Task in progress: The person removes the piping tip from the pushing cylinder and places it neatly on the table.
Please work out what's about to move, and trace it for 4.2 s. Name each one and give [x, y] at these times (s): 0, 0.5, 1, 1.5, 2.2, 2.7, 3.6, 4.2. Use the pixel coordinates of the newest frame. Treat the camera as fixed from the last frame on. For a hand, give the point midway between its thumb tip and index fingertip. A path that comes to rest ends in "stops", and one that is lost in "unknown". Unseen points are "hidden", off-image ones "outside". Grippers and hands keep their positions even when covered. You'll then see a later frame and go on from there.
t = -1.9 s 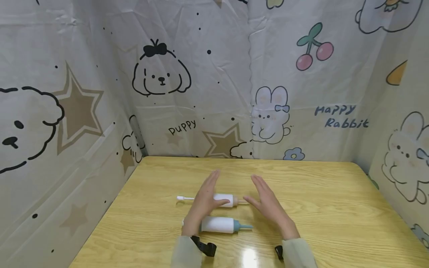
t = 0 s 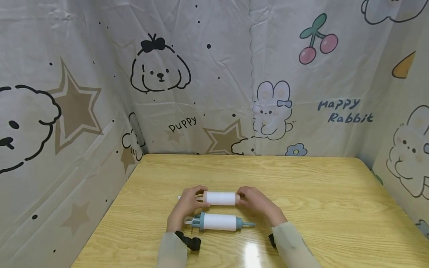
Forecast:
white piping cylinder with pink end: [220, 198] [220, 196] [226, 195] [237, 195] [250, 197] [257, 199] stops
pink screw ring: [238, 199] [239, 197] [245, 196] [256, 196] [269, 199] [277, 201] stops
pink piping tip: hidden [245, 197] [252, 197] [264, 197] [277, 199] [285, 201] hidden hidden
left hand: [209, 195] [210, 193] [215, 192] [225, 192] [236, 193] [243, 195] stops
right hand: [235, 197] [236, 195] [242, 194] [253, 195] [266, 197] [273, 198] stops

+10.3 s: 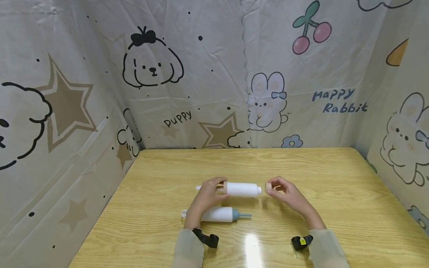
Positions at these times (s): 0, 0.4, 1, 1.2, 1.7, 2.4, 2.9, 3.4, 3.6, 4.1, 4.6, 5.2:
pink screw ring: [268, 187] [268, 188] [268, 188] [267, 189] [267, 188] [261, 189] [254, 190] [250, 191] [250, 191] [247, 189] [246, 190] [249, 194]
pink piping tip: [278, 188] [277, 189] [277, 190] [277, 189] [277, 190] [271, 190] [264, 192] [260, 192] [258, 191] [254, 191] [253, 192] [243, 194]
left hand: [228, 186] [228, 188] [227, 190] [227, 190] [227, 189] [234, 183] [244, 187] [248, 190] [248, 190] [246, 188] [245, 189] [246, 193]
right hand: [265, 186] [265, 187] [264, 187] [264, 188] [264, 188] [258, 188] [252, 190] [248, 191] [249, 191] [255, 191] [256, 193] [252, 195]

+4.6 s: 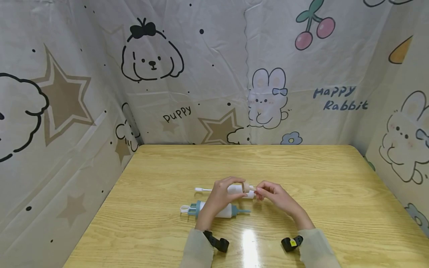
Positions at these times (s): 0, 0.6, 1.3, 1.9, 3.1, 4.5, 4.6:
pink screw ring: [246, 187] [248, 190] [247, 189] [251, 188] [272, 186] [298, 191] [299, 191]
pink piping tip: [253, 188] [242, 190] [241, 189] [241, 188] [246, 186] [272, 188] [273, 188]
left hand: [244, 186] [245, 190] [244, 187] [243, 187] [247, 185] [271, 187] [272, 187]
right hand: [255, 190] [252, 192] [247, 187] [249, 186] [269, 186] [295, 189] [297, 189]

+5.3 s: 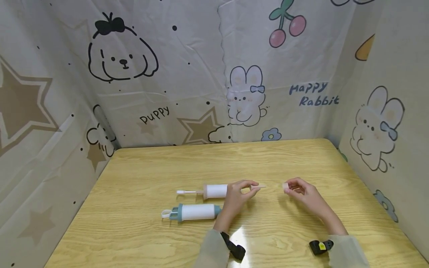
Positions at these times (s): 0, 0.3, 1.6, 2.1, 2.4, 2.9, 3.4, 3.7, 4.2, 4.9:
pink piping tip: [258, 186] [258, 187] [265, 193] [265, 194] [264, 196] stops
left hand: [257, 184] [257, 184] [265, 191] [265, 193] [264, 195] [262, 195] [262, 195] [264, 188] [255, 179] [220, 186]
right hand: [283, 185] [283, 185] [285, 192] [285, 192] [285, 191] [285, 192] [284, 192] [284, 189] [273, 183] [235, 191]

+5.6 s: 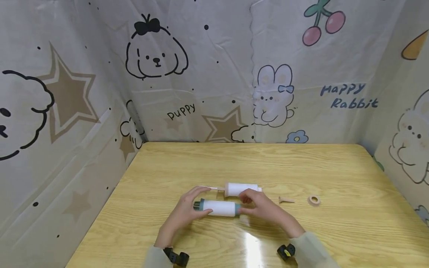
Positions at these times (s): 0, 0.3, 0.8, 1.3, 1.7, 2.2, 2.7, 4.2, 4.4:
white and teal piping cylinder: [219, 208] [219, 208] [219, 209] [224, 204] [237, 204] [254, 207] [255, 208] [250, 207] [250, 207]
left hand: [212, 197] [207, 201] [207, 205] [210, 202] [220, 202] [236, 204] [236, 205] [233, 204] [232, 204]
right hand: [238, 203] [237, 206] [237, 208] [243, 203] [254, 203] [271, 207] [274, 203] [268, 204] [271, 200]

